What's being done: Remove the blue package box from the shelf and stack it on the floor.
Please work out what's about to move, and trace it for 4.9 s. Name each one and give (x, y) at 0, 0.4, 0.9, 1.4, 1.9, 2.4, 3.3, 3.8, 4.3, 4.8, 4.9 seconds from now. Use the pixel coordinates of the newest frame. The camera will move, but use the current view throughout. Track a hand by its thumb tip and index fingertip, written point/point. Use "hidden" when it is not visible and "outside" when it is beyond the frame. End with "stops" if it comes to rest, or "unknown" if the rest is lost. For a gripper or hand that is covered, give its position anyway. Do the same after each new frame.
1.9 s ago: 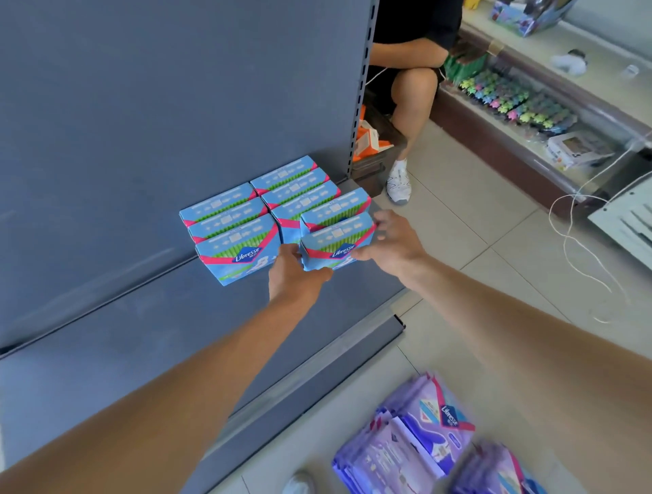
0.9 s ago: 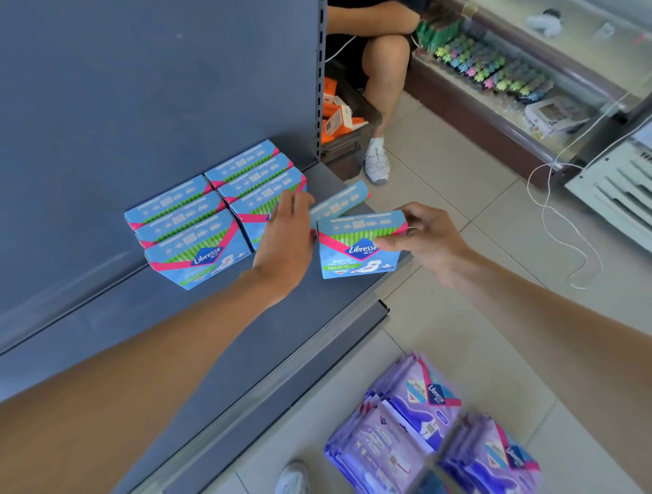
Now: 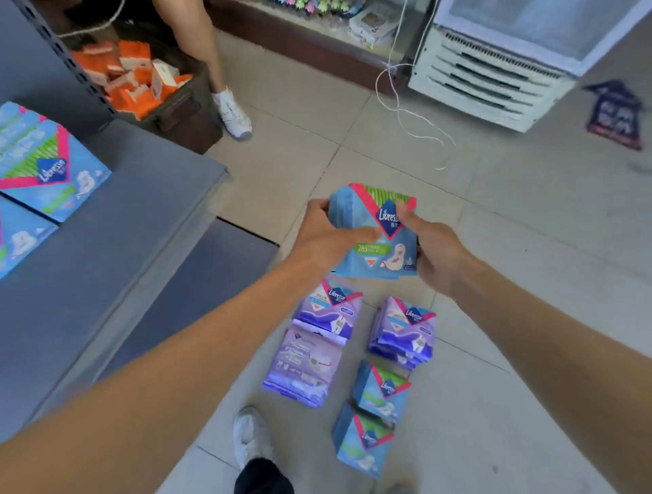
blue Libresse box: (383, 230) (541, 365) (464, 426) (441, 423) (449, 423) stops
blue Libresse box: (339, 216) (491, 328) hidden hidden hidden hidden hidden hidden hidden hidden hidden
blue Libresse box: (18, 234) (18, 234) (18, 234) (18, 234) (18, 234) (18, 234) (18, 234) (15, 237) (56, 228) (88, 234) (84, 243)
blue Libresse box: outside outside outside outside outside outside outside outside outside outside (4, 249)
left hand: (385, 236)/(346, 208) (535, 366)/(507, 343) (465, 422)/(446, 405) (435, 419)/(420, 404) (453, 404)/(443, 387) (352, 318)/(341, 305) outside outside outside outside outside
right hand: (391, 206)/(380, 224) (543, 361)/(538, 351) (468, 431)/(467, 423) (446, 426)/(448, 420) (457, 396)/(462, 383) (383, 312)/(381, 291) (12, 268)/(25, 241) (24, 259)/(18, 213) (11, 232)/(22, 200) (58, 237)/(72, 205) (58, 243)/(74, 206)

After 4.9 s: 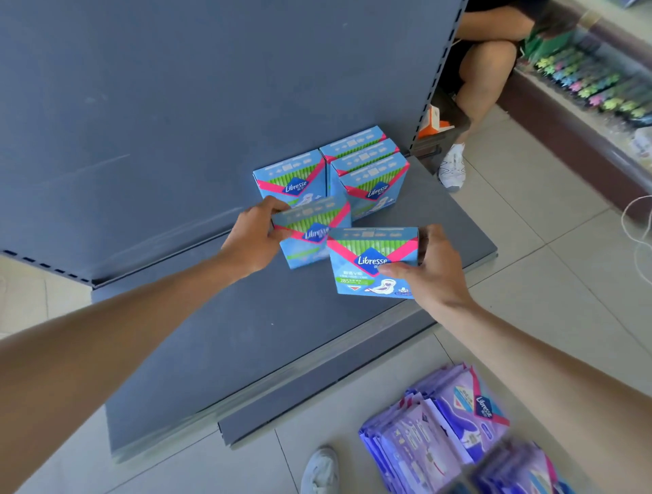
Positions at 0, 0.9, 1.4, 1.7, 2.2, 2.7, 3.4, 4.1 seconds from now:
blue Libresse box: (373, 263) outside outside outside outside outside outside outside
blue Libresse box: (311, 230) (567, 409) outside outside outside hidden hidden hidden
left hand: (285, 228)/(286, 207) outside/(647, 386) outside outside outside outside outside (503, 394)/(501, 370)
right hand: (380, 266)/(405, 243) outside outside outside outside outside outside (565, 431)/(559, 415)

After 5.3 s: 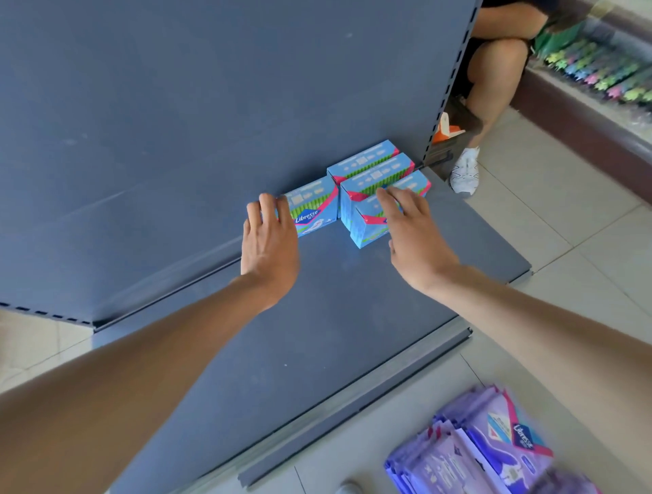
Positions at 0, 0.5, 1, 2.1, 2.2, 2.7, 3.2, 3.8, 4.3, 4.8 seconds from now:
blue Libresse box: (309, 207) (311, 241) (344, 288) outside outside outside outside hidden hidden hidden
blue Libresse box: (385, 209) (384, 237) (413, 249) outside outside outside outside outside outside outside
left hand: (276, 244)/(277, 200) (300, 241)/(286, 224) (323, 242)/(325, 252) outside outside outside outside outside outside (548, 440)/(515, 440)
right hand: (399, 243)/(383, 186) (407, 238)/(396, 208) (429, 214)/(434, 216) outside outside outside outside outside outside outside

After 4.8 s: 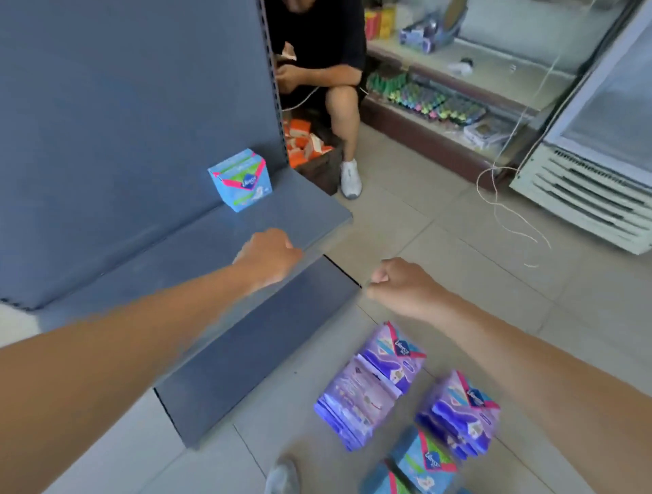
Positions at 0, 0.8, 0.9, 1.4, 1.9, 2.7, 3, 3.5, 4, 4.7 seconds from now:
blue Libresse box: (244, 184) (244, 184) (244, 184) (265, 188) (279, 219) (334, 226) (326, 226) (408, 272) (594, 482) outside
blue Libresse box: (230, 162) (230, 162) (230, 162) (230, 162) (230, 162) (244, 171) (272, 196) (359, 262) (563, 444) hidden
left hand: (294, 249)/(288, 260) (234, 185)/(226, 151) (239, 192)/(230, 151) (231, 196)/(238, 173) (246, 200)/(245, 176) (228, 189)/(234, 166) (268, 182)/(264, 168) (382, 220)/(379, 238) (618, 473)/(562, 445) outside
right hand: (369, 288)/(376, 287) (312, 227)/(322, 224) (320, 231)/(330, 230) (298, 220)/(307, 216) (267, 208)/(279, 191) (319, 217)/(331, 201) (316, 209)/(330, 200) (407, 255)/(418, 258) (623, 485)/(618, 493) outside

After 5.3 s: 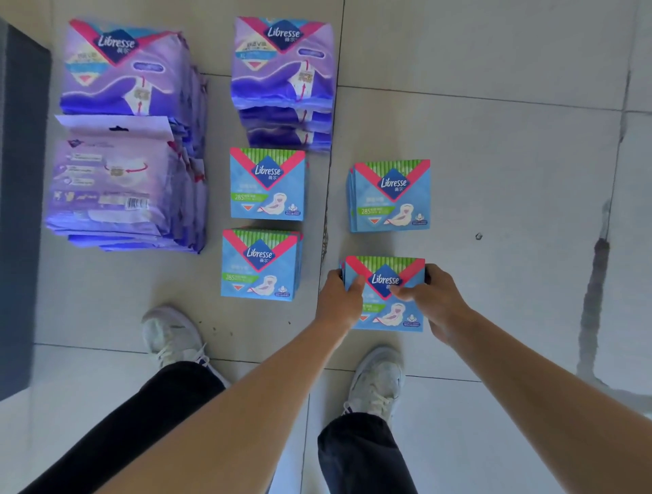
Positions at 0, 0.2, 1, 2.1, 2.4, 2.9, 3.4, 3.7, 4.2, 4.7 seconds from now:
blue Libresse box: (384, 293) (385, 293) (386, 297) (387, 301) (387, 300) (386, 300) (385, 300) (386, 299) (424, 305) (377, 257)
left hand: (362, 271)/(353, 281) (363, 271)/(355, 279) (365, 275)/(356, 282) (365, 279)/(356, 282) (364, 278)/(356, 281) (364, 279)/(356, 283) (363, 279)/(355, 283) (363, 281)/(356, 285) (393, 276)/(384, 294) (326, 234)/(329, 256)
right hand: (388, 291)/(400, 276) (387, 289)/(402, 277) (388, 293)/(401, 279) (391, 296)/(403, 282) (391, 294)/(403, 280) (389, 295)/(401, 281) (389, 295)/(400, 280) (391, 297)/(402, 279) (434, 305)/(446, 284) (392, 241)/(399, 194)

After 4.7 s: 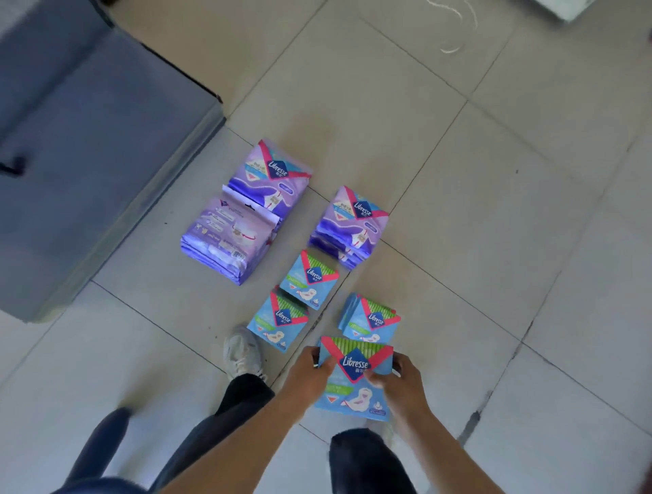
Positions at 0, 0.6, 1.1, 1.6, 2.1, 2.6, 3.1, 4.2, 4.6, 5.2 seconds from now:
blue Libresse box: (354, 377) (422, 318) (481, 388) (460, 429) (322, 392) (283, 364) (319, 358) (337, 378) stops
left hand: (338, 354)/(333, 361) (397, 321)/(391, 327) (459, 408)/(452, 411) (435, 451)/(429, 450) (287, 402)/(285, 405) (260, 346)/(252, 350) (301, 342)/(295, 339) (332, 359)/(325, 357) (330, 360)/(323, 355) (328, 364)/(324, 347)
right hand: (362, 377)/(373, 360) (430, 313)/(423, 291) (486, 389)/(466, 362) (458, 430)/(442, 396) (323, 395)/(317, 364) (286, 361)/(296, 339) (325, 360)/(335, 337) (340, 380)/(350, 370) stops

